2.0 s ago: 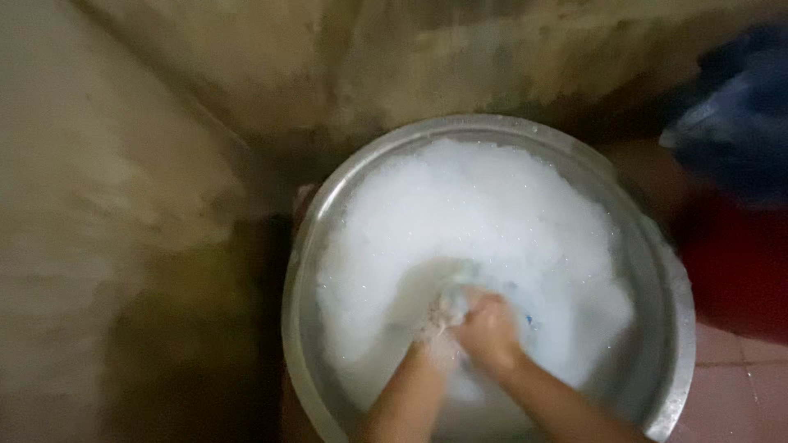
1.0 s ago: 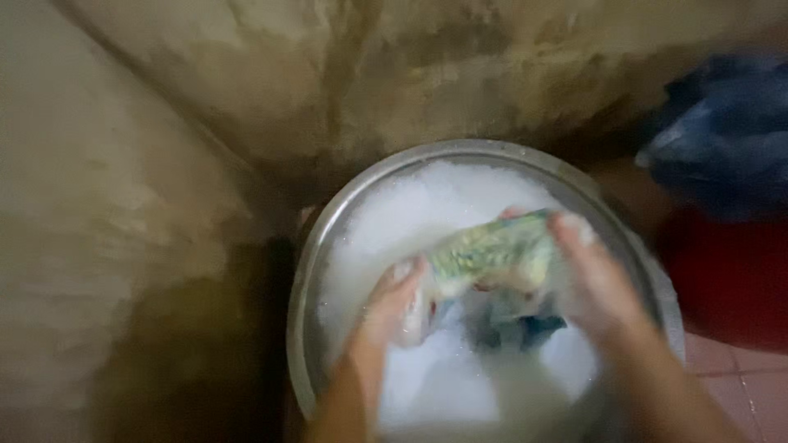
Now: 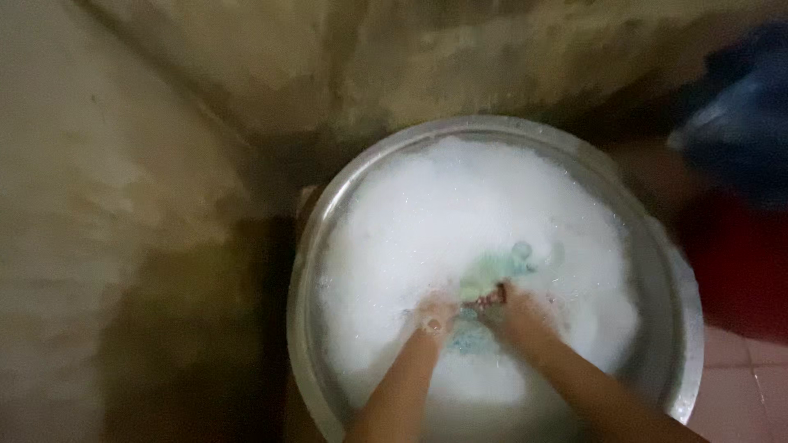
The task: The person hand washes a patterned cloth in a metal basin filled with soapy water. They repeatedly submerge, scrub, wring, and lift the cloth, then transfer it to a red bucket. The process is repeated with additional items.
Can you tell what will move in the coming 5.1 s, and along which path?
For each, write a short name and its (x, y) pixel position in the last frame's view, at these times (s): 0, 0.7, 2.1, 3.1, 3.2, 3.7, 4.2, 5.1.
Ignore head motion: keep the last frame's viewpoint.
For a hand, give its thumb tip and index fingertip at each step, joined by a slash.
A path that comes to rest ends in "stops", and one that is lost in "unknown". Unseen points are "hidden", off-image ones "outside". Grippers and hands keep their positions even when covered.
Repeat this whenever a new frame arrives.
blue and yellow patterned cloth: (480, 299) (478, 325) (464, 304) (493, 273) (461, 281) (480, 304) stops
left hand: (466, 304)/(451, 293) (477, 278)/(497, 282) (477, 281)/(496, 284) (459, 252)/(470, 246) (476, 258)/(490, 252) (444, 277)/(447, 277) (443, 294)/(442, 299) (462, 291)/(459, 294)
right hand: (486, 312)/(500, 290) (481, 275)/(470, 283) (482, 277)/(479, 282) (507, 261)/(504, 261) (475, 276)/(479, 271) (508, 275)/(520, 266) (521, 314)/(520, 287) (510, 274)/(530, 265)

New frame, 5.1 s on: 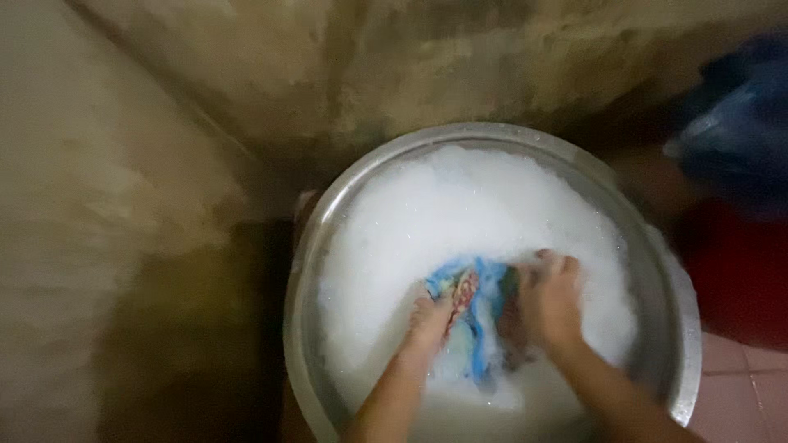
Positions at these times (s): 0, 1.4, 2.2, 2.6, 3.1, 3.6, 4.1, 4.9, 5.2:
blue and yellow patterned cloth: (480, 314) (484, 327) (469, 320) (481, 303) (499, 299) (467, 312) (483, 318) (468, 318) (480, 317)
left hand: (461, 298)/(458, 301) (473, 324)/(465, 320) (478, 308)/(487, 309) (439, 295)/(430, 288) (447, 284)/(450, 285) (463, 296)/(484, 299) (476, 320)/(463, 304) (471, 286)/(483, 288) (480, 304)/(461, 291)
right hand: (508, 281)/(527, 272) (506, 326)/(512, 309) (463, 301)/(467, 311) (528, 294)/(554, 269) (540, 291)/(529, 276) (470, 292)/(472, 287) (499, 319)/(507, 302) (466, 312)/(468, 300) (496, 311)/(508, 279)

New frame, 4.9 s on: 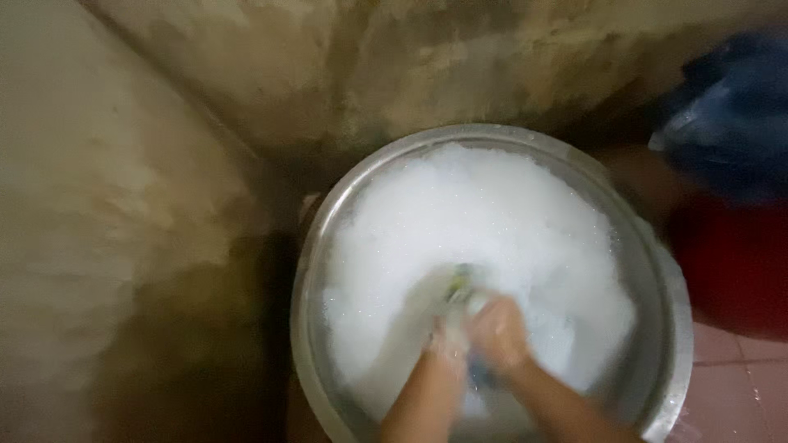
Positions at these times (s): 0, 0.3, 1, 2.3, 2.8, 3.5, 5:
blue and yellow patterned cloth: (465, 314) (477, 312) (515, 284) (489, 294) (496, 291) (481, 314) (480, 262)
left hand: (469, 282)/(481, 285) (478, 300)/(459, 288) (454, 312)/(448, 297) (469, 323)/(459, 283) (439, 262)/(435, 234) (482, 284)/(479, 288) (424, 253)/(423, 241)
right hand: (464, 307)/(465, 296) (493, 306)/(505, 275) (561, 258)/(552, 248) (511, 314)/(510, 313) (555, 277)/(549, 286) (493, 285)/(499, 291) (580, 210)/(579, 224)

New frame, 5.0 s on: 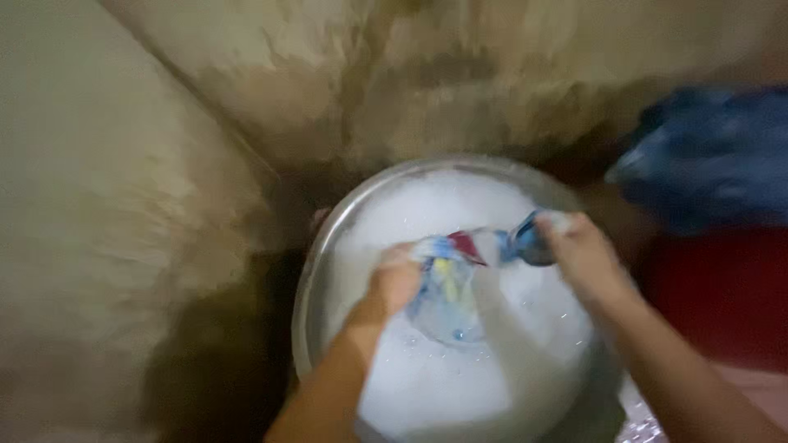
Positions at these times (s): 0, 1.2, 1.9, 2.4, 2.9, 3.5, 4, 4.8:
blue and yellow patterned cloth: (462, 271) (468, 234) (445, 231) (477, 245) (507, 236) (513, 274) (525, 271) (454, 258)
left hand: (416, 263)/(416, 254) (387, 188)/(389, 167) (426, 191)/(431, 174) (404, 204)/(415, 178) (405, 212)/(406, 197) (483, 266)/(476, 209) (534, 241)/(539, 217) (358, 189)/(359, 184)
right hand: (538, 225)/(541, 238) (540, 201)/(528, 185) (494, 246)/(515, 206) (519, 220)/(526, 209) (589, 183)/(565, 188) (538, 214)/(533, 195) (524, 218)/(495, 229) (505, 249)/(490, 257)

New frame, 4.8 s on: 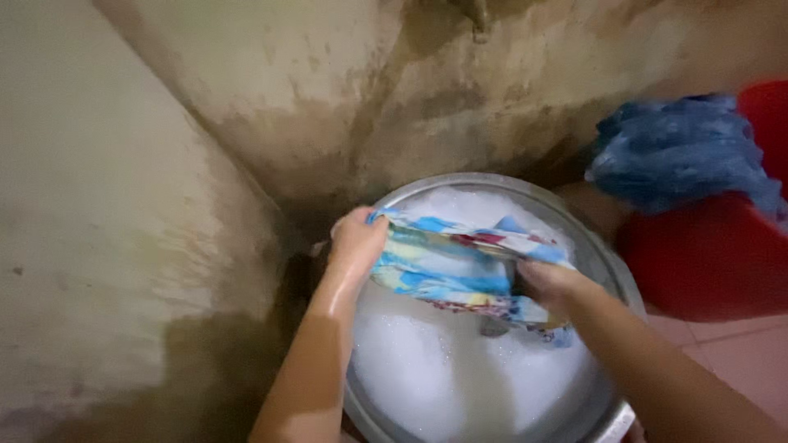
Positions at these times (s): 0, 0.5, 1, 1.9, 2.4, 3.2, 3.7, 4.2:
blue and yellow patterned cloth: (465, 271) (474, 249) (515, 221) (530, 165) (497, 312) (468, 296) (489, 323) (491, 283)
left hand: (378, 219)/(375, 215) (468, 247)/(443, 239) (414, 214)/(403, 191) (350, 141)/(361, 115) (452, 295)/(442, 282) (492, 274)/(493, 273) (476, 300)/(466, 297) (473, 282)/(467, 282)
right hand: (507, 259)/(493, 268) (512, 142)/(491, 166) (664, 82)/(667, 85) (578, 133)/(590, 118) (524, 288)/(531, 276) (464, 289)/(452, 280) (492, 307)/(486, 299) (503, 257)/(489, 255)

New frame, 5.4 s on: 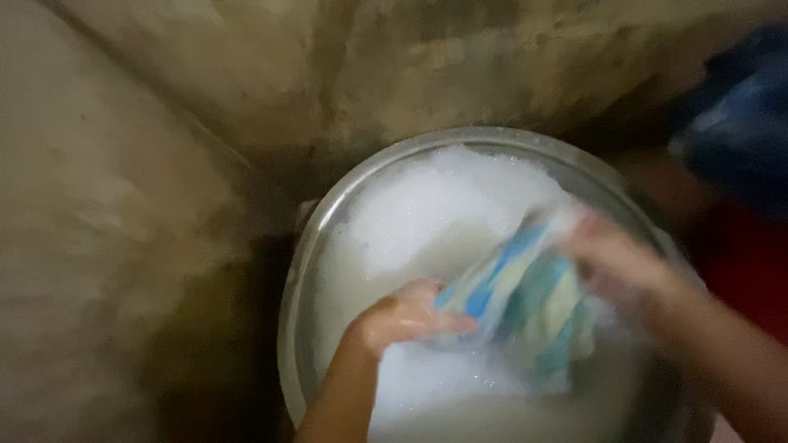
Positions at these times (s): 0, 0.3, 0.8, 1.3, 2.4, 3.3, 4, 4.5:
blue and yellow patterned cloth: (523, 302) (471, 304) (511, 343) (525, 319) (473, 294) (480, 322) (498, 264) (465, 353)
left hand: (472, 320)/(463, 306) (494, 263)/(508, 268) (490, 318)/(482, 310) (474, 307)/(477, 298) (481, 319)/(458, 297) (448, 303)/(456, 307) (436, 277)/(447, 278) (471, 314)/(486, 316)
right hand: (525, 252)/(506, 236) (455, 284)/(455, 278) (496, 290)/(505, 282) (549, 274)/(523, 248) (504, 339)/(509, 320) (476, 262)/(487, 249) (533, 251)/(520, 252) (468, 320)/(468, 311)

